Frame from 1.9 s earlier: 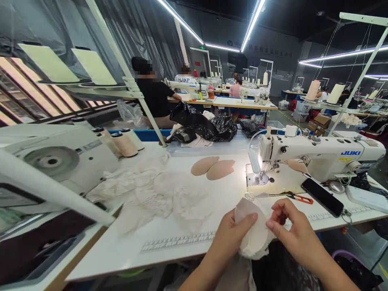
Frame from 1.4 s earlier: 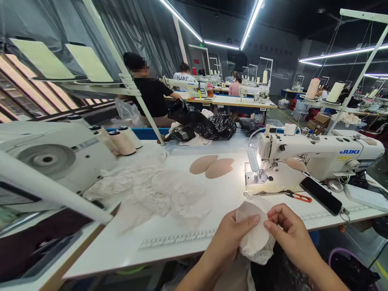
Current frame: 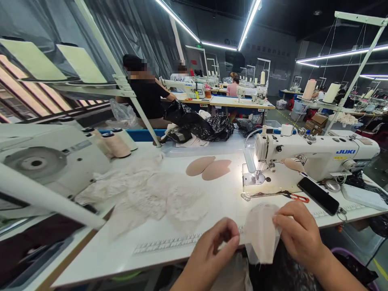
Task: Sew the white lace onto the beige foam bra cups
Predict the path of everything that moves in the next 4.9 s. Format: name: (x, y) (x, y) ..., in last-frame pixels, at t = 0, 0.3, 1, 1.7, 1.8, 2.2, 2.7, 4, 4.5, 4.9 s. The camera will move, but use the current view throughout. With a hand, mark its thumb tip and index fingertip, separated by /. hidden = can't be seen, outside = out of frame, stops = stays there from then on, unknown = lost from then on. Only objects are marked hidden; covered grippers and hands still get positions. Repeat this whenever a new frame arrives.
beige foam bra cup covered with white lace: (262, 231) (250, 230) (250, 226) (252, 225) (251, 227) (250, 223) (250, 227) (255, 234) (251, 238) (254, 223)
right hand: (280, 223)/(266, 226) (275, 234)/(263, 234) (264, 241)/(258, 238) (268, 232)/(262, 238) (270, 234)/(265, 244) (271, 234)/(269, 236) (268, 236)/(264, 243) (279, 228)/(277, 238) (267, 249)/(262, 263) (268, 244)/(264, 254)

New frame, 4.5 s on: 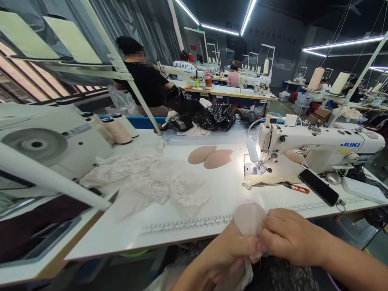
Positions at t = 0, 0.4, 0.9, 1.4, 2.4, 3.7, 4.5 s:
beige foam bra cup covered with white lace: (251, 224) (254, 210) (254, 217) (243, 207) (225, 196) (260, 208) (250, 195)
left hand: (272, 247)/(262, 247) (264, 214)/(263, 228) (272, 232)/(263, 243) (260, 211)/(257, 219) (246, 203)/(241, 209) (252, 191)/(257, 189) (249, 176)/(247, 176)
right hand: (267, 234)/(261, 247) (268, 230)/(263, 239) (275, 204)/(267, 210) (253, 238)/(249, 241) (287, 272)/(280, 258) (270, 214)/(277, 187) (280, 237)/(276, 236)

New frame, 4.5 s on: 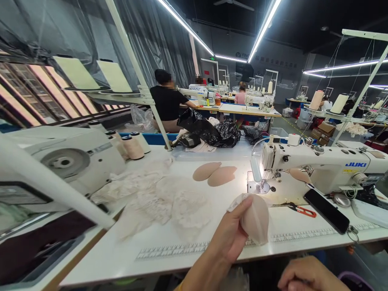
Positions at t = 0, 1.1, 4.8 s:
beige foam bra cup covered with white lace: (255, 217) (263, 222) (265, 194)
left hand: (253, 196)/(252, 196) (251, 259)/(251, 252) (258, 198)/(259, 201)
right hand: (287, 271)/(283, 269) (268, 221)/(265, 227) (277, 193)/(270, 191)

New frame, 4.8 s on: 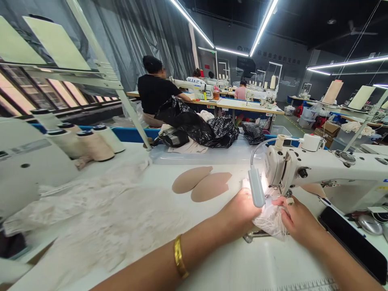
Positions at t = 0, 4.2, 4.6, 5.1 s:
beige foam bra cup covered with white lace: (270, 212) (251, 204) (250, 190) (250, 190)
sheer white lace piece: (159, 226) (159, 226) (157, 256) outside
left hand: (260, 220)/(261, 224) (263, 250)/(262, 246) (175, 286)/(189, 264) (194, 246)/(179, 266)
right hand: (285, 210)/(276, 205) (281, 217)/(270, 214) (272, 230)/(266, 234) (235, 254)/(235, 263)

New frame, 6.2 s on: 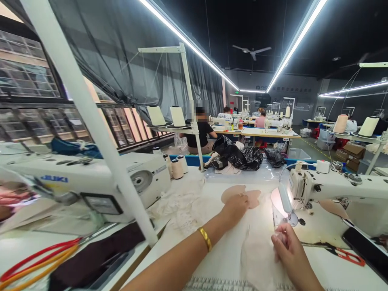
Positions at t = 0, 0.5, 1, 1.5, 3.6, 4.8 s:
sheer white lace piece: (261, 251) (267, 270) (266, 275) (279, 232) (286, 229) (285, 222)
beige foam bra cup: (249, 199) (259, 253) (274, 254) (280, 229) (287, 222) (285, 215)
left hand: (250, 204)/(249, 208) (267, 242)/(256, 247) (275, 264)/(283, 252) (274, 241)/(272, 243) (285, 224)/(281, 230) (281, 212)/(281, 218)
right hand: (273, 231)/(275, 234) (291, 228)/(284, 228) (288, 260)/(280, 235) (290, 232)/(289, 240) (296, 234)/(290, 235) (297, 229)/(290, 228)

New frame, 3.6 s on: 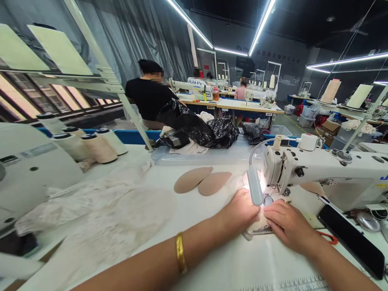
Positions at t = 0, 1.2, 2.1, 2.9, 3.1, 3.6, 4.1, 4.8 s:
sheer white lace piece: (259, 217) (259, 207) (240, 226) (250, 286) (244, 283) outside (250, 274) (256, 262)
beige foam bra cup: (259, 213) (259, 203) (238, 223) (248, 283) (245, 280) outside (255, 272) (260, 261)
left hand: (258, 211)/(253, 218) (255, 197)/(255, 204) (231, 253)/(227, 255) (225, 272)/(240, 245) (232, 265)/(239, 236) outside/(259, 278) (241, 257)/(250, 237) (252, 240)/(258, 238)
right hand: (270, 220)/(263, 222) (271, 214)/(264, 214) (252, 240)/(250, 245) (278, 263)/(260, 238) (276, 273)/(274, 219) (281, 246)/(286, 212) (268, 275)/(279, 218) (267, 265)/(283, 217)

